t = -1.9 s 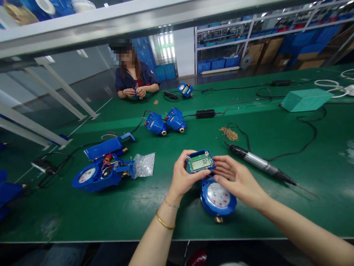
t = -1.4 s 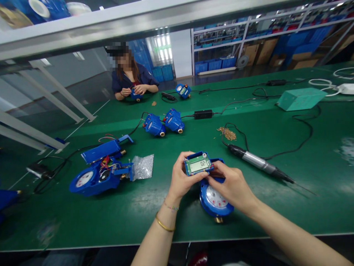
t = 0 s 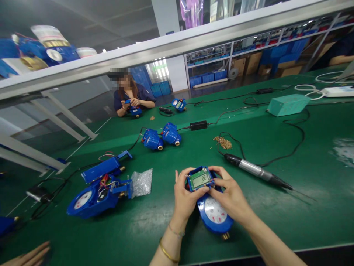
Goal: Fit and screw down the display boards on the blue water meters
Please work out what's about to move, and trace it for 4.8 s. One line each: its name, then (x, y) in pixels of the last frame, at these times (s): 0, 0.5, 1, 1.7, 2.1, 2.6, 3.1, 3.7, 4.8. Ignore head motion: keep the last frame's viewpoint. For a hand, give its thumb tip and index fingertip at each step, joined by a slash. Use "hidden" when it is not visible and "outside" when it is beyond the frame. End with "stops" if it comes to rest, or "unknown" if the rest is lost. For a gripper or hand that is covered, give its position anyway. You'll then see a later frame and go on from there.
blue water meter: (213, 207) (216, 213) (216, 216) (219, 216) (219, 217) (222, 217) (214, 221) (220, 215) (213, 212)
green LCD display board: (200, 180) (205, 183) (206, 184) (210, 184) (211, 184) (215, 184) (213, 189) (216, 186) (205, 183)
left hand: (209, 185)/(198, 171) (215, 191)/(201, 176) (218, 194)/(202, 179) (220, 194)/(204, 178) (220, 195)/(203, 177) (221, 196)/(205, 174) (219, 198)/(209, 177) (223, 201)/(207, 177) (216, 192)/(199, 175)
right hand: (205, 185)/(200, 184) (208, 189)/(205, 188) (211, 192)/(209, 188) (211, 194)/(211, 184) (215, 193)/(221, 184) (218, 192)/(222, 181) unknown

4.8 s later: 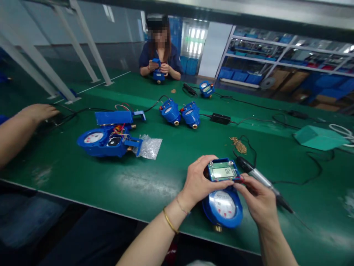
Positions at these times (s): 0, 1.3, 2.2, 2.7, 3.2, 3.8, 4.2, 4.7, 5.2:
left hand: (235, 184)/(221, 162) (231, 185)/(221, 163) (227, 183)/(218, 162) (226, 181)/(217, 163) (227, 183)/(219, 165) (228, 184)/(219, 166) (230, 185)/(219, 167) (223, 189)/(222, 162) (224, 191)/(221, 164)
right hand: (232, 183)/(232, 182) (243, 177)/(239, 181) (235, 175)/(230, 179) (236, 177)/(228, 177) (231, 173)/(227, 173) (238, 180)/(227, 169) (238, 181)/(232, 176) (238, 183)/(233, 176) (224, 183)/(223, 165)

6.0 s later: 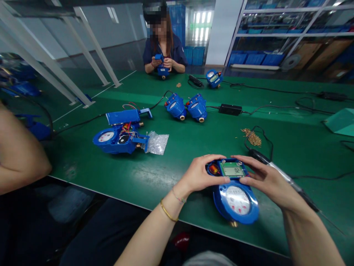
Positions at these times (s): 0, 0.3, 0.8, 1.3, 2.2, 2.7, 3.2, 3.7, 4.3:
small brass screw: hidden hidden hidden hidden hidden (230, 147) (216, 157) stops
left hand: (232, 182)/(228, 159) (233, 185)/(229, 157) (230, 180)/(229, 157) (232, 179)/(225, 159) (233, 182)/(226, 159) (233, 183)/(226, 158) (234, 181)/(220, 157) stops
right hand: (237, 178)/(233, 158) (237, 176)/(233, 157) (237, 176)/(233, 158) (237, 174)/(231, 156) (232, 134)/(233, 135) (229, 147)/(232, 147) (213, 159)/(224, 162) (211, 161)/(222, 162) (212, 162)/(221, 161)

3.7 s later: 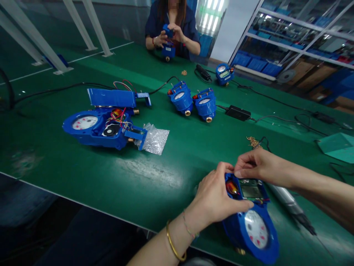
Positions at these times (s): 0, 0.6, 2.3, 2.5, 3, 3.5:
electric screwdriver: (287, 199) (287, 199) (342, 151) (337, 151) outside hidden
right hand: (230, 179)/(239, 179) (233, 181)/(239, 177) (342, 130)/outside (330, 134)/outside (307, 143)/outside unknown

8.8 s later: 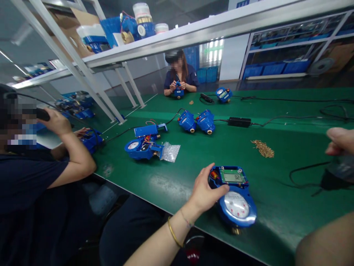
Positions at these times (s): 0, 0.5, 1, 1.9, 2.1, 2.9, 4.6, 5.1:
blue water meter: (234, 198) (232, 200) (234, 198) (229, 197) (230, 198) (234, 198) hidden (208, 132)
green LCD display board: (232, 177) (231, 176) (230, 177) (225, 175) (225, 175) (229, 175) hidden hidden
blue water meter: (141, 149) (141, 149) (141, 149) (141, 149) (141, 149) (141, 149) (142, 155) (135, 170)
green LCD display board: (158, 151) (158, 151) (158, 151) (158, 151) (158, 151) (158, 151) (159, 156) (157, 164)
left hand: (228, 187)/(216, 164) (228, 189)/(218, 172) (227, 186)/(223, 173) (219, 188)/(215, 174) (217, 190)/(214, 178) (227, 188)/(220, 175) (144, 153)/(140, 146) (142, 164)/(135, 162)

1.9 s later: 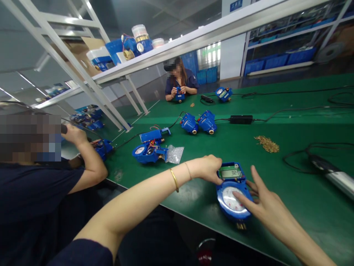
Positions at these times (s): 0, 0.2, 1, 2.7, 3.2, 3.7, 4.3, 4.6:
blue water meter: (233, 193) (233, 193) (238, 193) hidden (210, 132) stops
green LCD display board: (230, 172) (230, 173) (234, 172) hidden hidden (209, 121) stops
blue water meter: (147, 153) (147, 153) (147, 153) (149, 158) (144, 172) (164, 187) (235, 198) (233, 197)
green LCD display board: (163, 154) (163, 154) (163, 154) (164, 158) (163, 165) (182, 152) (235, 159) (235, 154)
left hand: (222, 185)/(218, 171) (220, 186)/(217, 175) (229, 184)/(223, 172) (150, 157)/(147, 150) (149, 166)/(142, 165) (166, 173)/(171, 173) (236, 180)/(238, 188) (219, 172)/(218, 177)
right hand: (235, 187)/(253, 167) (236, 189)/(253, 167) (244, 183)/(244, 162) unknown

